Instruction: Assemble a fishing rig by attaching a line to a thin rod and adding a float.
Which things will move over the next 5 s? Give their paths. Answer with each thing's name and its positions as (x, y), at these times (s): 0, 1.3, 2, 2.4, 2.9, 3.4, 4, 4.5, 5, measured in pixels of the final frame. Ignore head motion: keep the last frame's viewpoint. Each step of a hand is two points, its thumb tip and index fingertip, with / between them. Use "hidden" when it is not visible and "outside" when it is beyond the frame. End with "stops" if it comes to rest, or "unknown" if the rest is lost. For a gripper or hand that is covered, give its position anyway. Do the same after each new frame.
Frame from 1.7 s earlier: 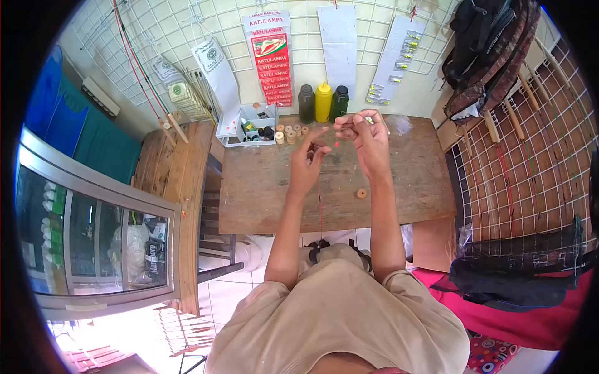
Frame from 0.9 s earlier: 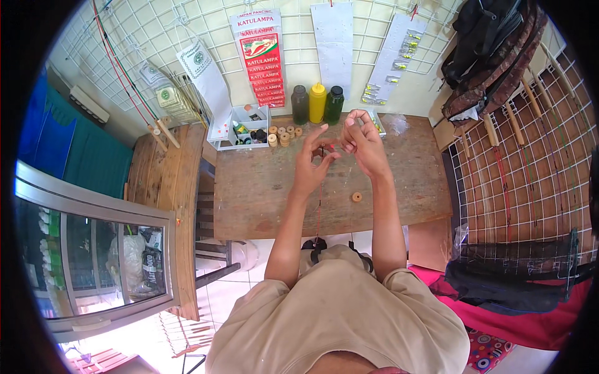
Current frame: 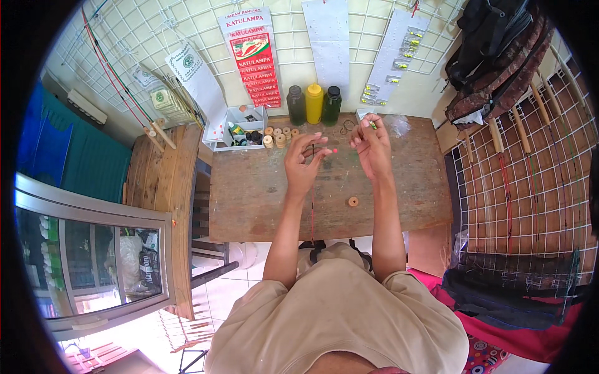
thin green fishing line: (348, 143) (334, 137) (333, 142) (338, 136) (332, 137) (334, 136) (331, 142) (333, 139) (333, 145)
left hand: (326, 151)/(317, 132) (333, 149)/(329, 133) (329, 150)/(319, 132) (328, 150)/(318, 133) (326, 147)/(319, 135) (321, 145)/(315, 134) (327, 148)/(323, 139) (318, 146)/(317, 139) (309, 144)/(308, 138)
right hand: (364, 121)/(365, 119) (338, 134)/(339, 132) (336, 144)/(339, 138) (339, 134)/(342, 132) (336, 139)/(337, 131) (340, 137)/(340, 132) (332, 147)/(330, 140) (335, 142)/(336, 136) (342, 145)/(344, 140)

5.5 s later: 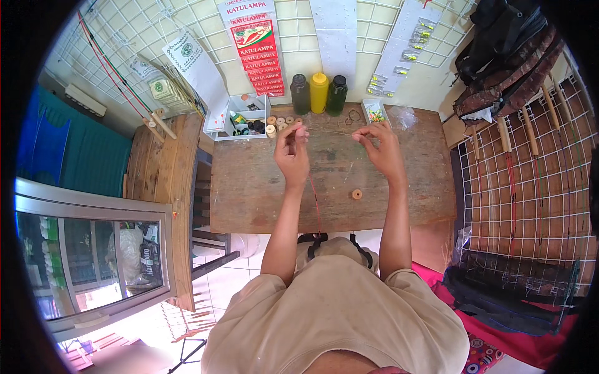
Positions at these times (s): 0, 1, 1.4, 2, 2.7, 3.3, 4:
thin green fishing line: (348, 136) (331, 118) (328, 124) (325, 124) (335, 130) (332, 143) (326, 139)
left hand: (301, 131)/(299, 125) (318, 134)/(309, 116) (313, 134)/(303, 132) (323, 137)/(320, 125) (323, 135)/(321, 132) (320, 135)/(319, 132) (316, 136)/(315, 134)
right hand: (356, 138)/(356, 135) (335, 132)/(339, 107) (336, 127)/(347, 113) (331, 129)/(333, 112) (347, 120)/(349, 116) (346, 150)/(340, 138) (331, 145)/(329, 135)

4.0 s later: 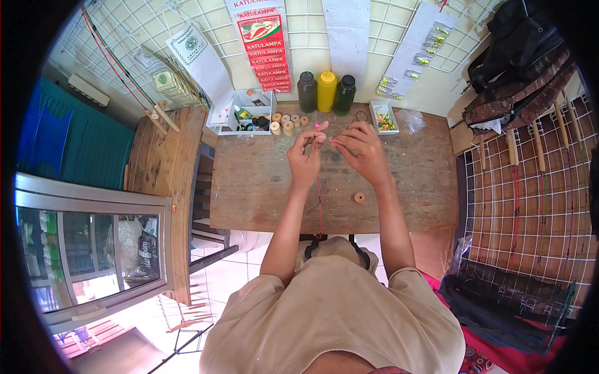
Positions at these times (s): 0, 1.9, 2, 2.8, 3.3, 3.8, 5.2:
thin green fishing line: (331, 141) (321, 131) (321, 131) (317, 132) (316, 134) stops
left hand: (321, 137)/(320, 135) (309, 141)/(307, 137) (310, 141)/(307, 137) (313, 143)/(309, 139) (314, 143)/(310, 145) (310, 142)/(307, 142) (306, 140)/(308, 139)
right hand: (336, 147)/(334, 137) (328, 135)/(322, 126) (328, 135)/(321, 127) (331, 135)/(318, 130) (328, 137)/(316, 132) (321, 137)/(315, 131) (326, 143)/(317, 136)

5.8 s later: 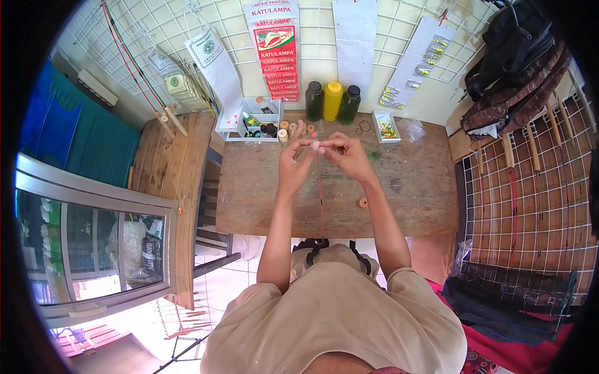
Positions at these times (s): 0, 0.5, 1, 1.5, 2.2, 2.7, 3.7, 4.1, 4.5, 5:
right hand: (319, 153)/(317, 145) (326, 146)/(325, 142) (326, 138)/(324, 124) (324, 135)/(324, 130) (323, 141)/(319, 131) (322, 143)/(314, 135) (327, 142)/(328, 138) (324, 142)/(323, 136) (326, 143)/(322, 135) (324, 144)/(323, 131)

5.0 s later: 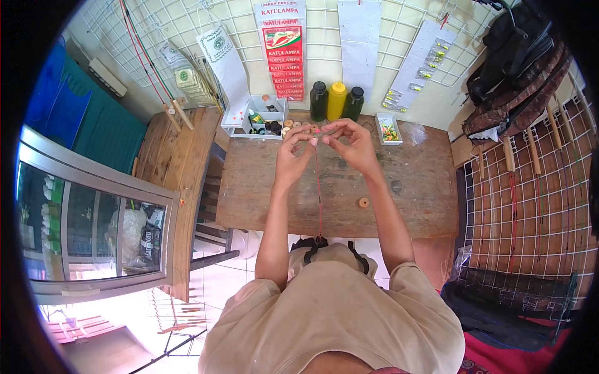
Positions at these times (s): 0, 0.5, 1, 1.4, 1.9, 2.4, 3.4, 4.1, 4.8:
thin red fishing rod with pink tip: (319, 190) (317, 189) (315, 188) (313, 191) (304, 190) (307, 199) (306, 168) (310, 155) (312, 161)
thin green fishing line: (321, 137) (323, 139) (326, 141) (332, 147) (327, 172) (336, 169) (330, 145) (307, 138) (312, 138)
left hand: (314, 143)/(314, 140) (311, 141)/(311, 138) (311, 137)/(312, 135) (312, 133)/(313, 131) (302, 121)/(304, 116) (310, 122)/(312, 117) (306, 73)/(306, 70) (311, 81)/(305, 69) (311, 117)/(303, 109)
right hand: (325, 141)/(325, 128) (327, 144)/(327, 134) (334, 149)/(328, 139) (338, 155)/(336, 147) (334, 177)/(329, 172) (341, 177)/(338, 170) (333, 151)/(330, 145) (309, 139)/(309, 137) (314, 140)/(313, 137)

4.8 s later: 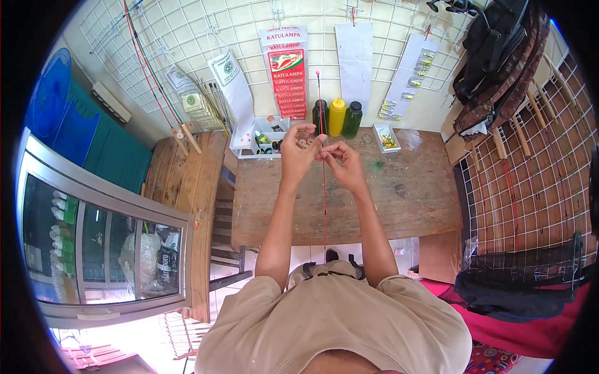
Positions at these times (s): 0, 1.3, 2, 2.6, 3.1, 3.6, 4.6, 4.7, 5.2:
thin green fishing line: (322, 152) (337, 137) (337, 138) (338, 139) (335, 140) (336, 142) (332, 145) stops
left hand: (321, 133)/(312, 127) (331, 136)/(329, 133) (331, 138)/(329, 133) (334, 138)/(331, 133) (332, 135)/(331, 131) (333, 135)/(332, 131) (330, 136)/(329, 132) (329, 135)/(327, 131) (324, 134)/(321, 130)
right hand: (324, 154)/(323, 151) (341, 140)/(341, 135) (339, 139)/(340, 135) (341, 141)/(342, 135) (336, 146)/(337, 136) (336, 149)/(340, 132) (334, 152)/(340, 138) (335, 150)/(338, 137) (322, 158)/(333, 148)

